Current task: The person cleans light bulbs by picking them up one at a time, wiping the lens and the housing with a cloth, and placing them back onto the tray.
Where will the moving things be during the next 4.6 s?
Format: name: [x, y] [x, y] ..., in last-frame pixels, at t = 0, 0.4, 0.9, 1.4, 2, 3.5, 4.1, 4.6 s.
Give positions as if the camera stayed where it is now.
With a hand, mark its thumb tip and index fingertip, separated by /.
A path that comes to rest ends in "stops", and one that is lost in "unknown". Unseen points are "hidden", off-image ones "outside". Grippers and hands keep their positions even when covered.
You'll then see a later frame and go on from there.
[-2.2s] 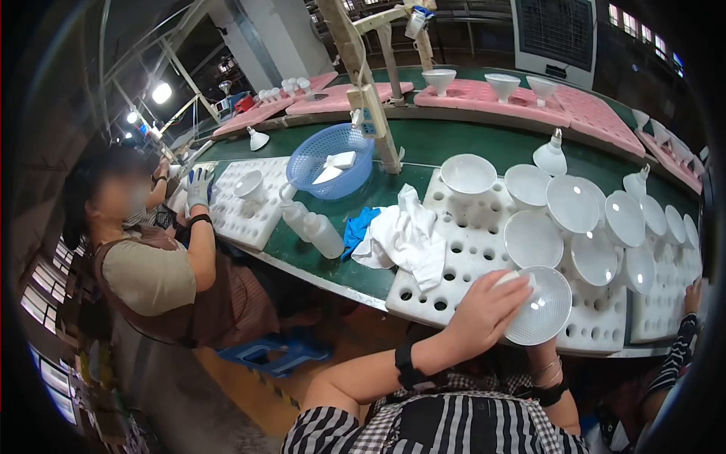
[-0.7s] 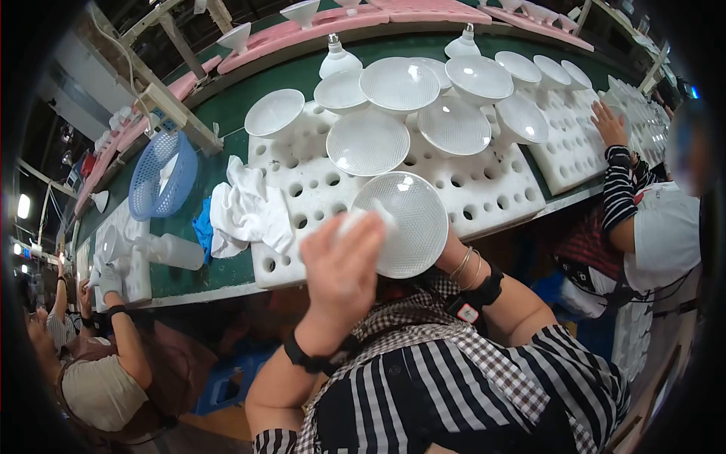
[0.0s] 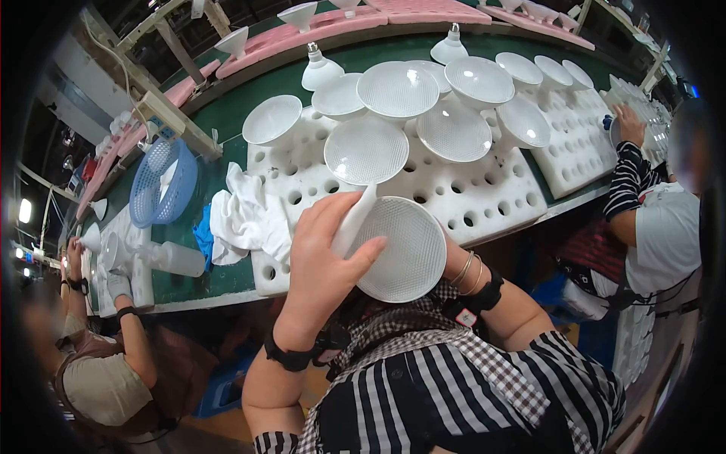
white reflector light bulb: [396, 249] [405, 252] [400, 254] [401, 259] [406, 234] [403, 229] [404, 231] [407, 242]
small folded white wiping cloth: [355, 220] [368, 217] [359, 214] [362, 216] [398, 232] [379, 196] [354, 211] [381, 204]
left hand: [371, 234]/[350, 194] [381, 225]/[366, 195] [374, 229]/[365, 205] [373, 230]/[370, 209] [397, 259]/[402, 225] [383, 233]/[392, 202] [383, 224]/[359, 188] [394, 220]/[381, 186]
right hand: [387, 243]/[376, 217] [389, 241]/[378, 227] [389, 243]/[380, 233] [389, 249]/[383, 239] [395, 236]/[388, 216] [393, 229]/[384, 212] [392, 223]/[385, 204] [393, 237]/[390, 223]

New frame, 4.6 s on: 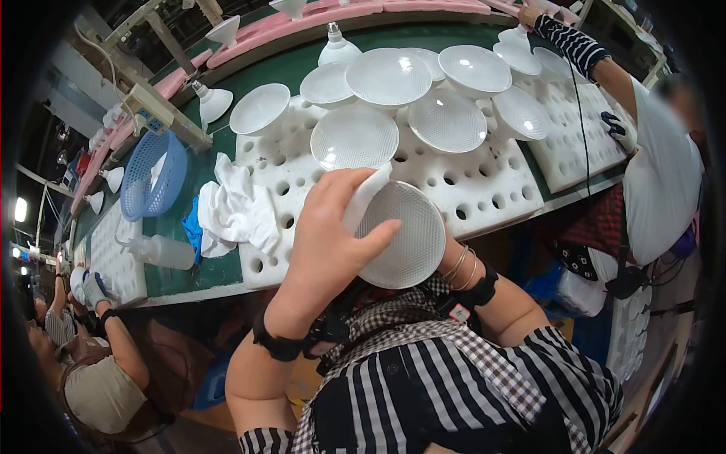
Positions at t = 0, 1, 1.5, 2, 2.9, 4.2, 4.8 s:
white reflector light bulb: [397, 235] [396, 210] [415, 209] [408, 207] [374, 239] [363, 261] [375, 231]
small folded white wiping cloth: [368, 196] [429, 228] [316, 192] [342, 207] [387, 195] [318, 196] [359, 211]
left hand: [380, 213]/[368, 177] [428, 260]/[452, 238] [306, 203]/[307, 182] [339, 226]/[336, 199] [381, 196]/[387, 184] [322, 201]/[325, 186] [374, 231]/[378, 209]
right hand: [382, 229]/[380, 214] [380, 210]/[367, 206] [413, 183]/[367, 175] [391, 213]/[371, 183] [370, 231]/[371, 220] [365, 269]/[359, 235] [377, 225]/[381, 212]

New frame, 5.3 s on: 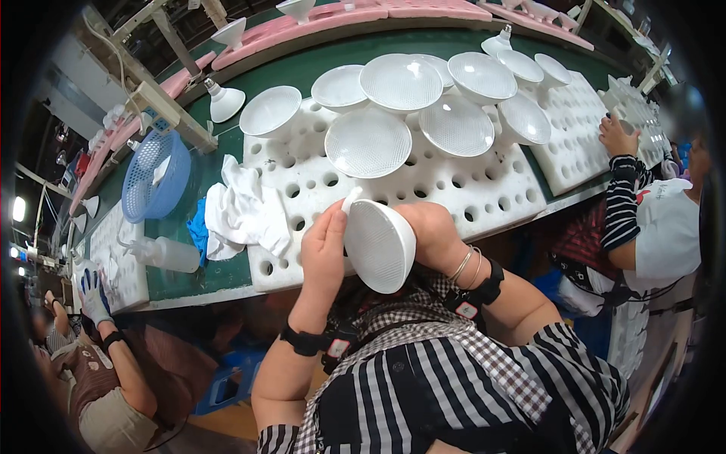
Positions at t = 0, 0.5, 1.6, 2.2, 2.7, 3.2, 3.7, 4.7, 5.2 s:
white reflector light bulb: [380, 244] [391, 223] [384, 248] [384, 239] [377, 236] [378, 248] [379, 240] [382, 232] [379, 228]
small folded white wiping cloth: [349, 202] [416, 260] [378, 222] [325, 224] [341, 240] [345, 243] [346, 236] [353, 217] [355, 193]
left hand: [338, 211]/[346, 199] [415, 289]/[425, 262] [384, 242]/[389, 220] [330, 226]/[325, 204] [364, 261]/[340, 216] [360, 267]/[344, 217] [358, 259]/[349, 212] [363, 238]/[358, 191] [365, 218]/[359, 176]
right hand: [388, 240]/[388, 220] [388, 235]/[386, 216] [385, 240]/[388, 228] [394, 234]/[394, 207] [399, 250]/[390, 221] [399, 254]/[383, 220] [396, 259]/[387, 226] [398, 247]/[391, 216] [397, 247]/[393, 220]

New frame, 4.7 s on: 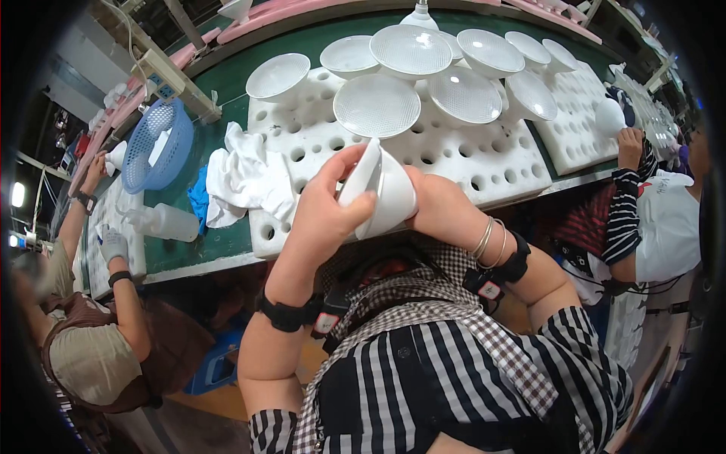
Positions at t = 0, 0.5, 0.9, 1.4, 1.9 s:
small folded white wiping cloth: [361, 174] [363, 151] [359, 176] [358, 188] [356, 191]
left hand: [371, 194]/[367, 149] [373, 175]/[367, 136] [368, 201]/[364, 150] [369, 214]/[362, 159] [366, 221]/[359, 162]

